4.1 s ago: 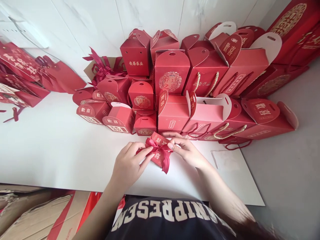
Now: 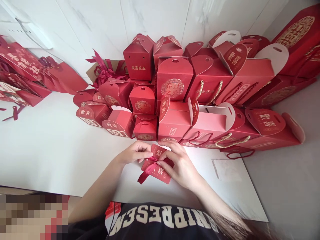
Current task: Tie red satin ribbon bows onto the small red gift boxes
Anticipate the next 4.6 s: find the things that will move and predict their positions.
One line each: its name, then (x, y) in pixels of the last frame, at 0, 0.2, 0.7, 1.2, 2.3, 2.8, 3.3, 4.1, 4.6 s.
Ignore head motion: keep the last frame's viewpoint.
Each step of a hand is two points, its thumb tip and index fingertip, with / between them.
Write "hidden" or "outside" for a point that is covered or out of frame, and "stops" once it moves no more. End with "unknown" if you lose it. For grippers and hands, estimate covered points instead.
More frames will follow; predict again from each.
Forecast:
small red gift box with satin bow: (158, 165) (157, 164) (162, 166) (158, 160) hidden (9, 116) stops
bunch of red ribbons and white tags: hidden hidden hidden (82, 160) (82, 160) (82, 160) (88, 164) (96, 157) (130, 157)
left hand: (153, 154)/(144, 159) (152, 154)/(144, 160) (152, 185)/(158, 140) (152, 183)/(144, 133) unknown
right hand: (160, 161)/(161, 162) (160, 161)/(161, 161) (182, 154)/(178, 150) (190, 150)/(187, 150) (185, 151)/(183, 152) (179, 155)/(177, 154) (131, 167)/(134, 161) (117, 181)/(112, 175) (164, 171)/(156, 164)

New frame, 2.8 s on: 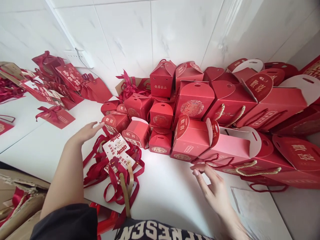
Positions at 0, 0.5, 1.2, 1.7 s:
bunch of red ribbons and white tags: (116, 163) (117, 168) (124, 163) (150, 168)
left hand: (104, 124)/(96, 124) (105, 141)/(111, 140) (115, 145)/(115, 145) (139, 158)/(138, 152)
right hand: (195, 173)/(193, 172) (146, 178)/(147, 172) (130, 189)/(125, 182) (177, 189)/(170, 178)

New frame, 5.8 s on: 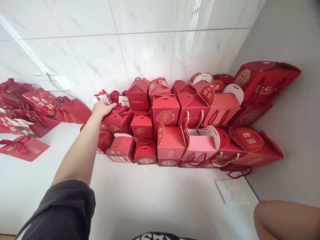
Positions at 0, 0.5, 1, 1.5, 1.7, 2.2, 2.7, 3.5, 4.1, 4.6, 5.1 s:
red satin ribbon: hidden (95, 81) (144, 152) (160, 155) (168, 164) (154, 168) (164, 164) (167, 166) (177, 198) (205, 198) (243, 198)
red satin ribbon: hidden hidden hidden hidden hidden (174, 178) (179, 180) (189, 201) stops
small red box with rounded flaps and cord handles: (121, 148) (121, 148) (121, 148) (121, 148) (121, 148) (121, 148) (121, 148) (121, 148) (121, 148) (121, 148) (113, 201)

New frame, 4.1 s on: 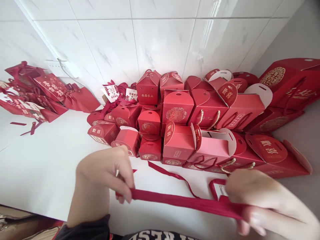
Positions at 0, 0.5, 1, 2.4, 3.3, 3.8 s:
red satin ribbon: (185, 202) (220, 208) (270, 217) (219, 205) (199, 201) (200, 203)
small red box with rounded flaps and cord handles: (126, 141) (126, 141) (118, 189) (171, 207) (171, 207) (173, 200)
left hand: (128, 201)/(134, 206) (117, 149)/(117, 140) (102, 188)/(99, 192) (209, 217)/(202, 217) (167, 193)/(166, 201) (187, 187)/(177, 184)

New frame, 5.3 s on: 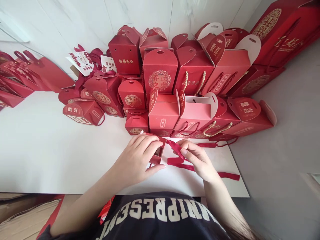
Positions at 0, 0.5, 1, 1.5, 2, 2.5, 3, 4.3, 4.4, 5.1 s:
red satin ribbon: (178, 152) (172, 154) (170, 153) (171, 151) (169, 156) (166, 155) (161, 155) (172, 171) (172, 171) (173, 167)
small red box with rounded flaps and cord handles: (154, 152) (153, 147) (153, 146) (154, 149) (153, 151) (152, 152) (152, 153) (148, 160) (149, 160) (149, 157)
left hand: (163, 163)/(161, 148) (162, 155)/(157, 151) (161, 155)/(158, 151) (158, 145)/(161, 149) (158, 144)/(163, 147) (153, 144)/(162, 147) (157, 145)/(156, 153) (141, 144)/(143, 138) (141, 144)/(143, 137) (138, 141)/(138, 150)
right hand: (181, 149)/(183, 158) (175, 152)/(179, 162) (174, 151)/(178, 160) (174, 149)/(176, 156) (172, 155)/(177, 163) (169, 154)/(173, 162) (164, 150)/(165, 153) (146, 140)/(150, 150) (145, 139)/(148, 150) (140, 141)/(142, 149)

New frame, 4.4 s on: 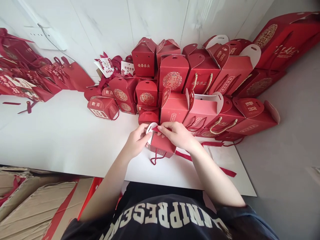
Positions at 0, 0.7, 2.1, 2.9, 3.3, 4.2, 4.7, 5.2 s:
red satin ribbon: (181, 155) (181, 153) (149, 132) (169, 123) (178, 107) (173, 105) (179, 98) (183, 106)
small red box with rounded flaps and cord handles: (162, 142) (162, 140) (165, 135) (165, 135) (165, 135) (165, 135) (168, 138) (168, 142)
left hand: (154, 132)/(155, 128) (151, 129)/(150, 137) (88, 119)/(86, 127) (161, 96)/(160, 93) (190, 89)/(190, 93) (195, 84)/(184, 72) (181, 125)/(186, 115) (182, 150)/(178, 135)
right hand: (158, 126)/(160, 137) (154, 128)/(154, 137) (192, 139)/(188, 137) (192, 113)/(189, 114) (192, 95)/(188, 110) (193, 77)/(189, 84) (192, 73)/(189, 82) (199, 81)/(195, 88)

